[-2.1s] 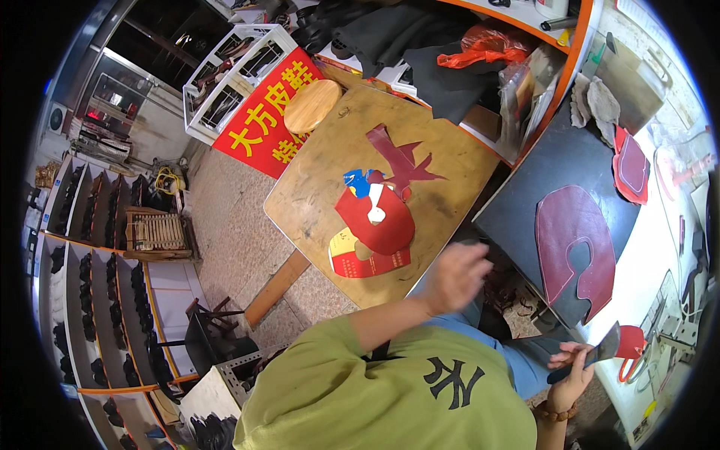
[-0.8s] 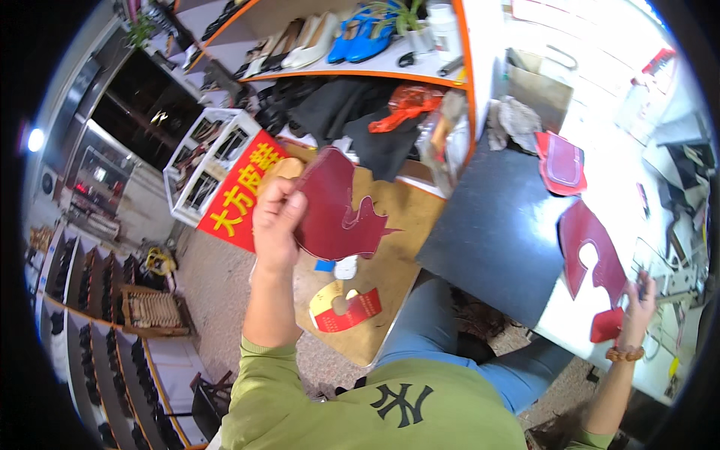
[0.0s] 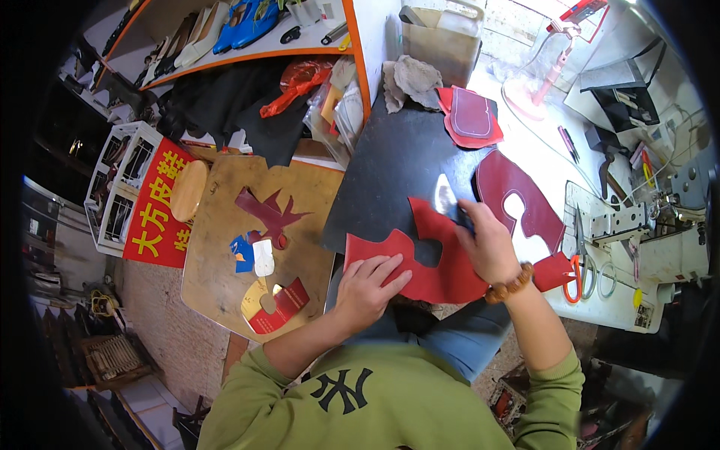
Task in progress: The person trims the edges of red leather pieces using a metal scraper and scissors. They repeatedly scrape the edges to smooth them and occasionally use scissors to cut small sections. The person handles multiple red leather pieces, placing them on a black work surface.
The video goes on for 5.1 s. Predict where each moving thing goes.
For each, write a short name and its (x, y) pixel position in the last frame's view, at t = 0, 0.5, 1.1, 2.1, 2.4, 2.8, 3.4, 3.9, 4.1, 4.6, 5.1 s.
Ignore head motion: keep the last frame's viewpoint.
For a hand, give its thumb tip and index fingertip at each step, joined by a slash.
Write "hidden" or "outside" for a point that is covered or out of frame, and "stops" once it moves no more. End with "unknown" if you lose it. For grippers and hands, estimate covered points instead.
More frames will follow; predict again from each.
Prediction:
metal skiving knife: (449, 204) (429, 233) (427, 267) (426, 269) (426, 266) (430, 255) (438, 228) (424, 276) (423, 275) (421, 268) (426, 252)
red leather shoe upper: (433, 281) (419, 296) (427, 316) (427, 307) (425, 304) (429, 299) (437, 292) (424, 307) (423, 304) (423, 299) (426, 294)
left hand: (388, 289)/(406, 272) (414, 292)/(419, 285) (427, 283)/(437, 289) (432, 292)/(434, 295) (433, 292)/(434, 298) (435, 293)/(429, 302) (435, 289)/(420, 304) (432, 294)/(438, 291) (432, 295)/(438, 288) (430, 296)/(432, 298) (436, 294)/(429, 301)
right hand: (458, 230)/(462, 202) (439, 260)/(442, 228) (442, 298)/(440, 268) (437, 301)/(434, 274) (442, 297)/(435, 268) (446, 287)/(440, 259) (452, 252)/(448, 227) (440, 310)/(435, 281) (442, 308)/(434, 279) (437, 299)/(432, 272) (441, 283)/(437, 255)

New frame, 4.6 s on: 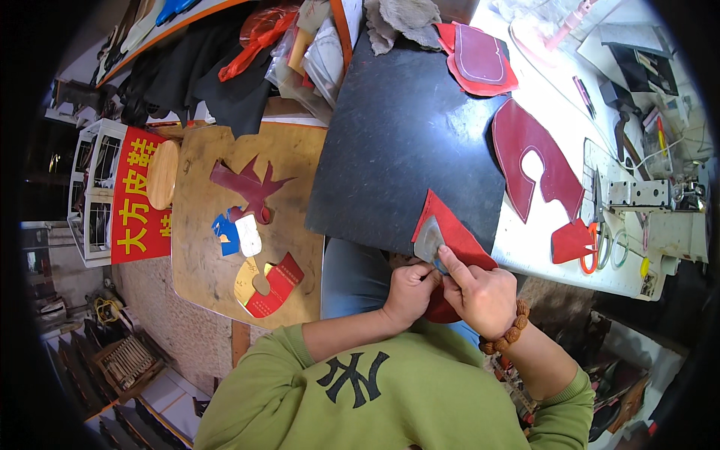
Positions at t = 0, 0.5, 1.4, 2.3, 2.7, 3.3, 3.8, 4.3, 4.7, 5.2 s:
metal skiving knife: (430, 244) (434, 225) (426, 261) (424, 217) (437, 249) (427, 253) (425, 249) (436, 215) (426, 256) (427, 241)
right hand: (450, 279)/(443, 250) (454, 260)/(449, 229) (449, 296)/(442, 269) (445, 253)/(442, 226) (461, 284)/(453, 253) (453, 282)/(443, 258) (450, 280)/(439, 251) (454, 249)/(452, 218) (448, 289)/(442, 262) (451, 276)/(442, 245)

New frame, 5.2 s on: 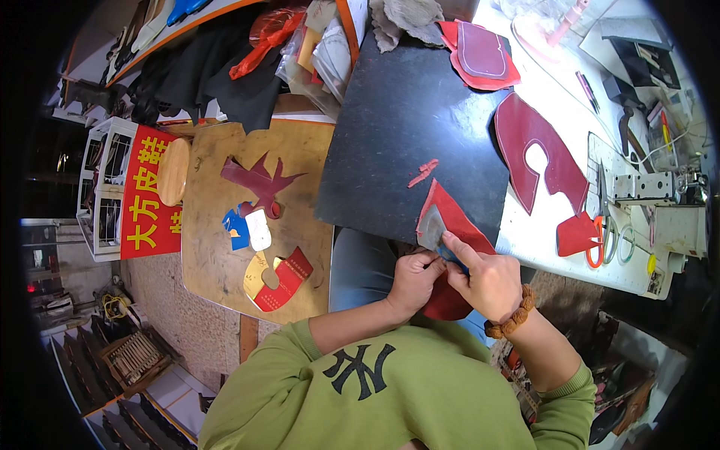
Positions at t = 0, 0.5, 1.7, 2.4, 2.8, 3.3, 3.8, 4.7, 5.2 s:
metal skiving knife: (433, 232) (435, 219) (432, 251) (483, 198) (454, 246) (452, 233) (453, 249) (453, 225) (455, 199)
red leather shoe upper: (444, 295) (448, 295) (440, 296) (460, 273) (452, 294) (452, 296) (449, 295) (453, 294) (460, 285)
right hand: (456, 266)/(448, 235) (454, 254)/(450, 222) (448, 286)/(447, 255) (485, 250)/(488, 210) (476, 280)/(464, 250) (468, 270)/(458, 238) (467, 282)/(458, 249) (469, 258)/(458, 230) (470, 230)/(461, 204)

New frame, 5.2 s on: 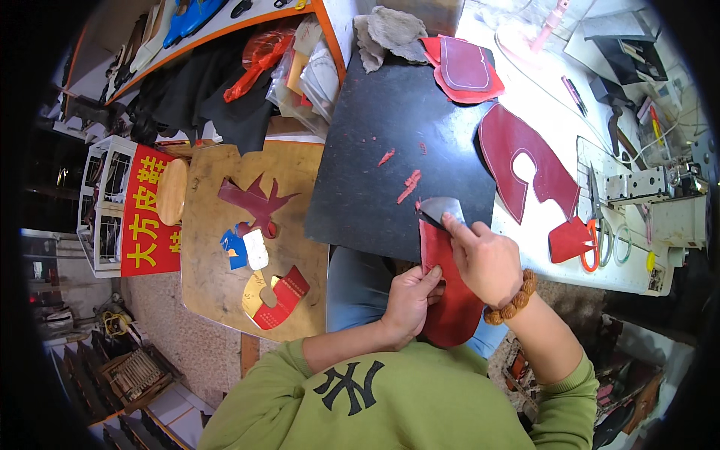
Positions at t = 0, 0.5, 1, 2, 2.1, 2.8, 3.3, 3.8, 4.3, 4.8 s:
metal skiving knife: (443, 213) (445, 252) (455, 226) (452, 241) (453, 223) (429, 268) (429, 267) (429, 261) (420, 233) (430, 260)
red leather shoe upper: (452, 297) (443, 308) (448, 289) (447, 297) (449, 293) (440, 308) stops
right hand: (460, 242)/(449, 217) (459, 288)/(450, 259) (466, 259)/(459, 230) (474, 270)/(457, 245) (473, 254)/(459, 229) (450, 299)/(443, 265) (445, 300)/(444, 267) (444, 291)/(442, 259) (442, 264)/(440, 233) (444, 293)/(444, 261)

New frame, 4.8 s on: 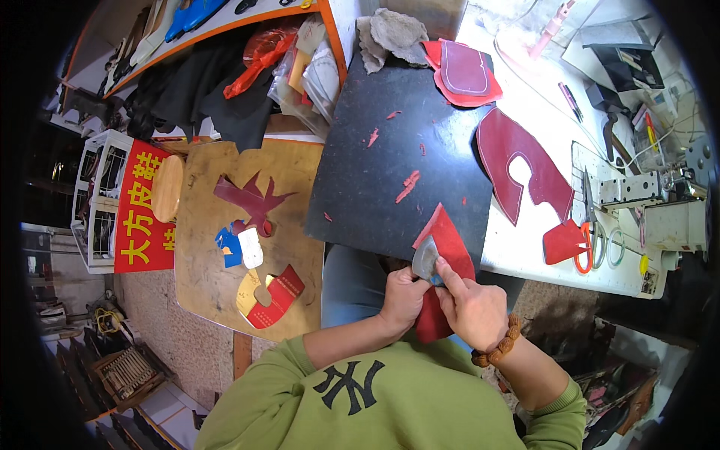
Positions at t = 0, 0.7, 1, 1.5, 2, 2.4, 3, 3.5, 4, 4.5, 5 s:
metal skiving knife: (426, 260) (432, 210) (428, 255) (454, 196) (448, 256) (440, 249) (452, 242) (450, 253) (441, 268) (440, 263) (447, 227)
red leather shoe upper: (432, 306) (441, 299) (434, 300) (448, 284) (439, 301) (440, 297) (451, 299) stops
left hand: (434, 273)/(442, 270) (435, 261)/(441, 271) (433, 263)/(441, 266) (436, 265)/(436, 284) (430, 263)/(441, 276) (431, 264)/(438, 281) (434, 265)/(443, 281) (421, 260)/(429, 268) (424, 260)/(429, 260) stops
right hand: (440, 293)/(441, 261) (441, 242)/(444, 215) (439, 286)/(443, 254) (463, 227)/(473, 193) (468, 286)/(455, 261) (468, 280)/(449, 255) (473, 275)/(459, 249) (468, 287)/(457, 260) (454, 303)/(447, 275) (452, 301)/(447, 270) (456, 264)/(453, 232)

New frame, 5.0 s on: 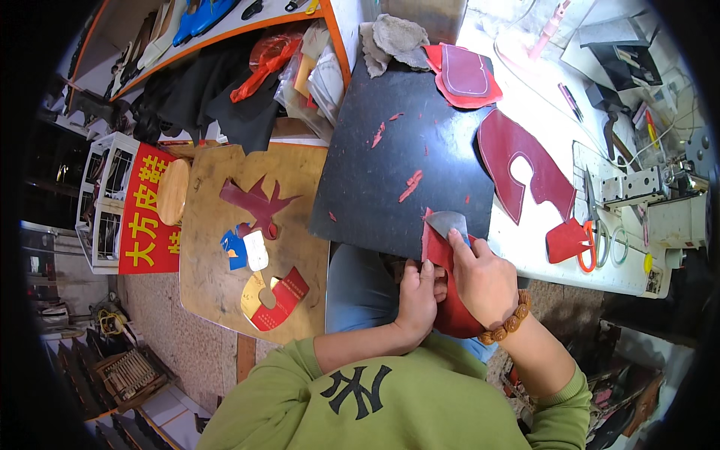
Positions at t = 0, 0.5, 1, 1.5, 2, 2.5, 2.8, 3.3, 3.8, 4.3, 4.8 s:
metal skiving knife: (450, 226) (457, 249) (442, 253) (439, 240) (456, 245) (446, 260) (447, 241) (479, 198) (543, 223) (562, 220) (507, 144)
red leather shoe upper: (452, 301) (444, 295) (438, 297) (442, 298) (453, 303) (445, 309) (447, 309) (423, 290) (236, 286) (247, 284) (247, 284)
left hand: (425, 260)/(433, 259) (429, 260)/(436, 260) (433, 263)/(442, 271) (435, 261)/(439, 280) (435, 266)/(443, 278) (432, 261)/(446, 268) (431, 261)/(444, 273) (409, 261)/(421, 261) (200, 262)/(201, 252) (407, 219)/(393, 178) (427, 196)/(386, 149)
right hand: (460, 263)/(456, 231) (465, 285)/(462, 257) (456, 286)/(449, 262) (458, 272)/(447, 248) (472, 278)/(462, 252) (459, 296)/(452, 265) (458, 275)/(452, 248) (493, 237)/(489, 210) (536, 255)/(547, 217) (548, 230)/(552, 213) (498, 175)/(514, 151)

